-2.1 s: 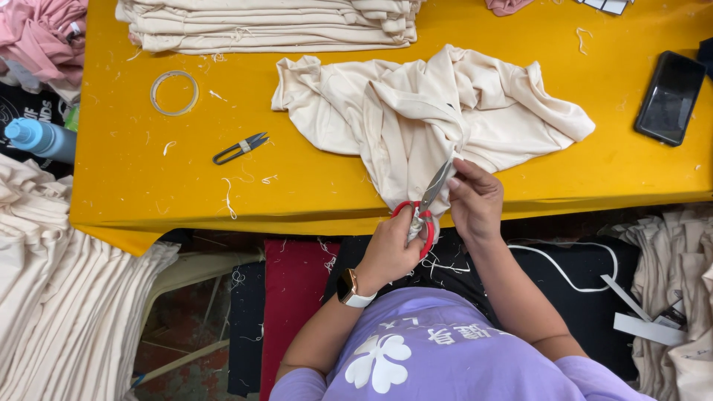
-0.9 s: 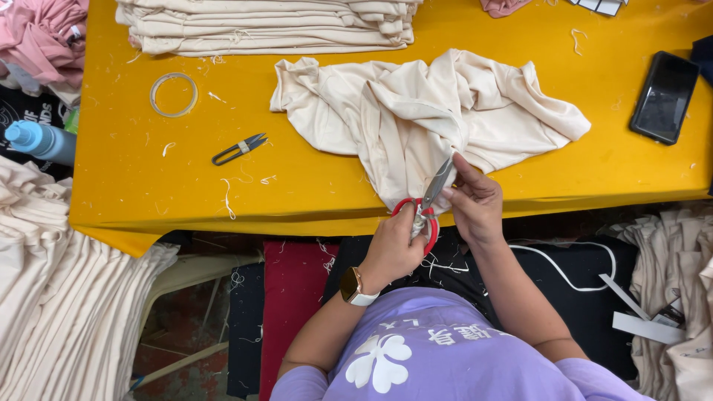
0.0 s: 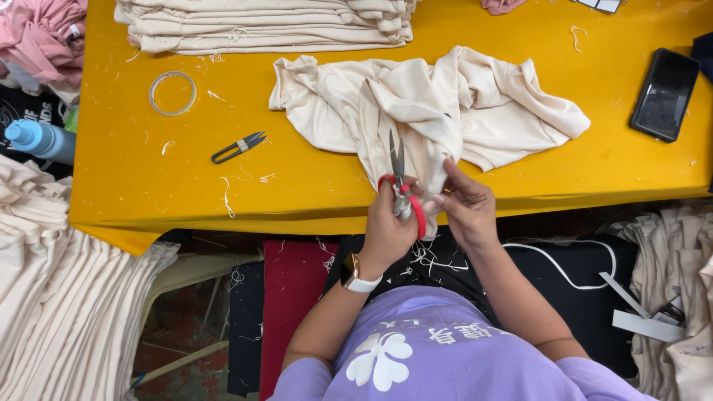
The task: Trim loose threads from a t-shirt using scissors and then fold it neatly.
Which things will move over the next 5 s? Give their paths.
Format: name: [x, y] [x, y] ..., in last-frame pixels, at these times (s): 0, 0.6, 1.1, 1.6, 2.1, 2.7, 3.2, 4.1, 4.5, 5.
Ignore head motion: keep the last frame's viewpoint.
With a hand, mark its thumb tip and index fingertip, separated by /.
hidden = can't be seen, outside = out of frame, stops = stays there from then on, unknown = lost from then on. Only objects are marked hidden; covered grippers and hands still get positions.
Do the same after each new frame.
red-handled scissors: [400, 188] [385, 190] [396, 198] [408, 203] [416, 211] [422, 207] [424, 203] [407, 201] [399, 201] [423, 211]
left hand: [424, 209]/[416, 186] [417, 212]/[404, 199] [422, 219]/[411, 205] [429, 226]/[421, 211] [407, 236]/[402, 226] [418, 234]/[417, 223] [421, 231]/[419, 218] [409, 228]/[410, 212] [404, 226]/[409, 203] [419, 239]/[417, 222]
right hand: [435, 200]/[451, 161] [461, 183]/[479, 135] [447, 181]/[460, 152] [450, 183]/[465, 151] [447, 186]/[468, 151] [444, 188]/[466, 154] [441, 188]/[463, 154] [459, 175]/[475, 138] [491, 181]/[505, 144] [476, 189]/[487, 169]

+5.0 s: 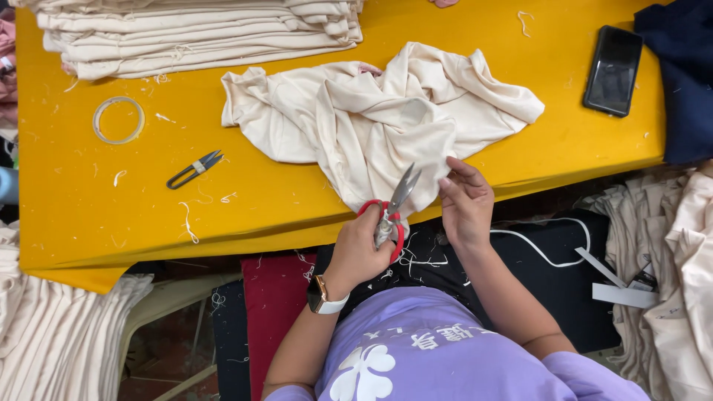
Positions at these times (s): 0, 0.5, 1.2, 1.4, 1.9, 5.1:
cream FUBU t-shirt: [382, 117] [381, 118] [382, 117] [380, 120] [421, 132] outside
red-handled scissors: [390, 213] [403, 213] [399, 210] [338, 192] [174, 194] [162, 197]
left hand: [390, 241]/[385, 225] [395, 239]/[395, 222] [399, 237]/[400, 222] [351, 213]/[334, 193] [172, 209]/[159, 202] outside
right hand: [442, 183]/[451, 163] [438, 185]/[452, 159] [434, 187]/[447, 161] [445, 183]/[462, 154] [634, 164]/[633, 142] outside

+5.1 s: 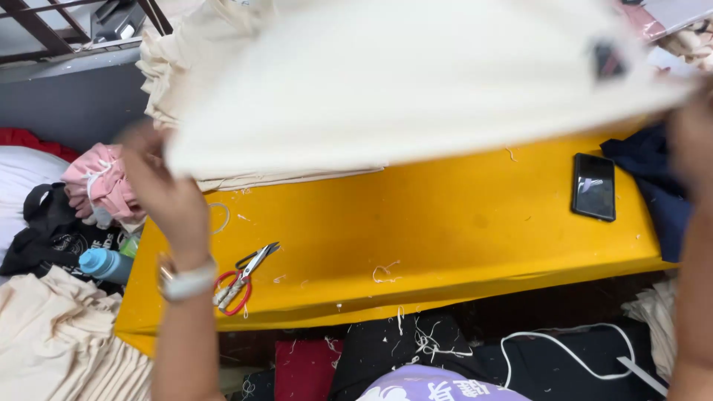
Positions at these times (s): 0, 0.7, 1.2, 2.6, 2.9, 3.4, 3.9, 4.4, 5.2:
cream FUBU t-shirt: [412, 78] [394, 172] [395, 187] [427, 234] [417, 282] [411, 265] [414, 263] [412, 252] [415, 229]
left hand: [172, 141]/[159, 130] [278, 320]/[270, 311] [266, 330]/[253, 326] [216, 139]/[196, 141] [287, 195]/[284, 201] [282, 188]/[278, 200] [292, 275]/[287, 287] [275, 189]/[265, 180] [303, 296]/[284, 295]
right hand: [674, 76]/[674, 63] [557, 278]/[561, 272] [563, 292]/[570, 292] [632, 50]/[657, 58] [520, 161]/[532, 167] [516, 163]/[531, 168] [524, 261]/[541, 260] [539, 163]/[545, 157] [527, 267]/[545, 255]

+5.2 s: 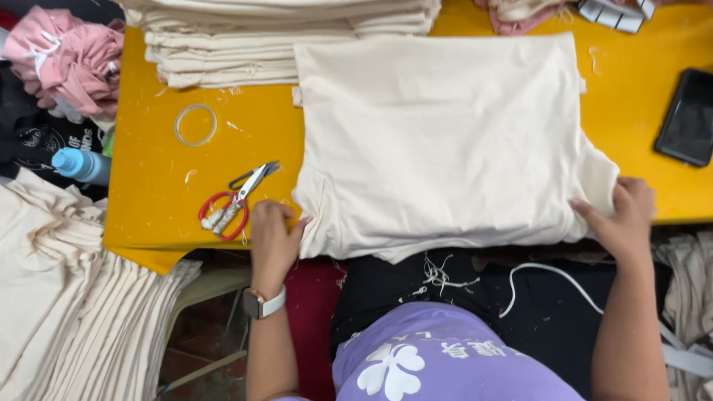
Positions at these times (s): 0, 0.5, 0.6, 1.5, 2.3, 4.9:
left hand: [310, 219]/[289, 217] [333, 247]/[297, 230] [317, 246]/[309, 236] [474, 215]/[466, 173] [279, 226]/[264, 220] unknown
right hand: [573, 205]/[598, 192] [637, 214]/[658, 193] [638, 214]/[655, 200] [612, 205]/[635, 193] [658, 189]/[661, 172] unknown

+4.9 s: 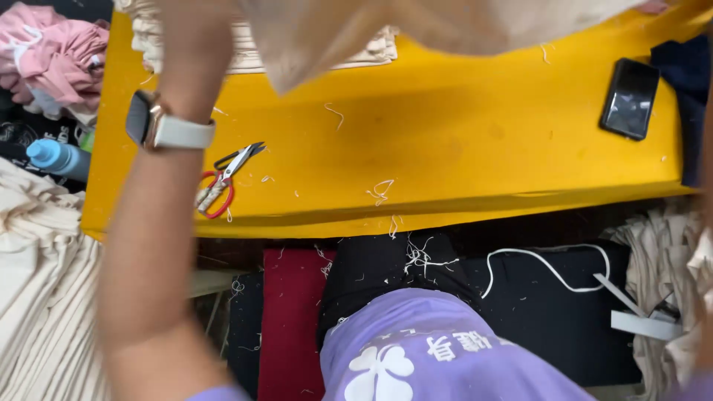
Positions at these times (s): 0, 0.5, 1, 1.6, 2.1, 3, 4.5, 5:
cream FUBU t-shirt: hidden [449, 148] [444, 88] [427, 135] [438, 135] [436, 133] [432, 137] [428, 135]

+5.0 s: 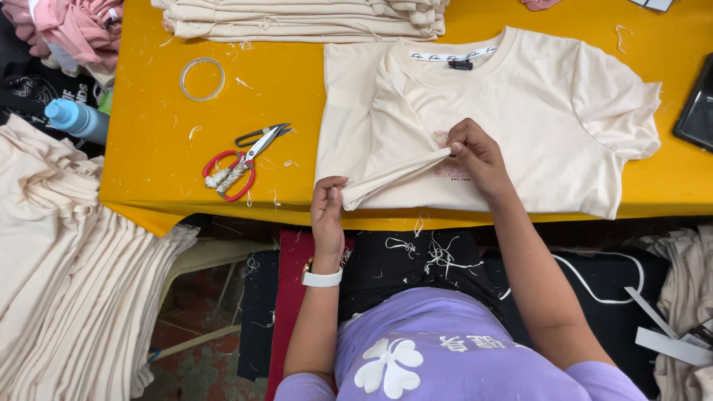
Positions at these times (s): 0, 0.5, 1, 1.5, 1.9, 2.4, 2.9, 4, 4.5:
cream FUBU t-shirt: [477, 128] [473, 127] [461, 125] [462, 127] [459, 127] [460, 126] [467, 125] [458, 128] [484, 138]
left hand: [337, 186]/[343, 175] [304, 142]/[283, 118] [333, 192]/[317, 189] [340, 188]/[331, 190] [341, 188]/[331, 191] [341, 189]/[331, 191] [330, 172]/[324, 174] [304, 172]/[290, 174] [290, 154]/[279, 160]
right hand: [454, 141]/[449, 150] [507, 138]/[499, 127] [694, 126]/[681, 135] [638, 157]/[643, 158] [670, 178]/[667, 182] [645, 170]/[650, 169] [632, 186]/[641, 184] [587, 190]/[600, 194] outside

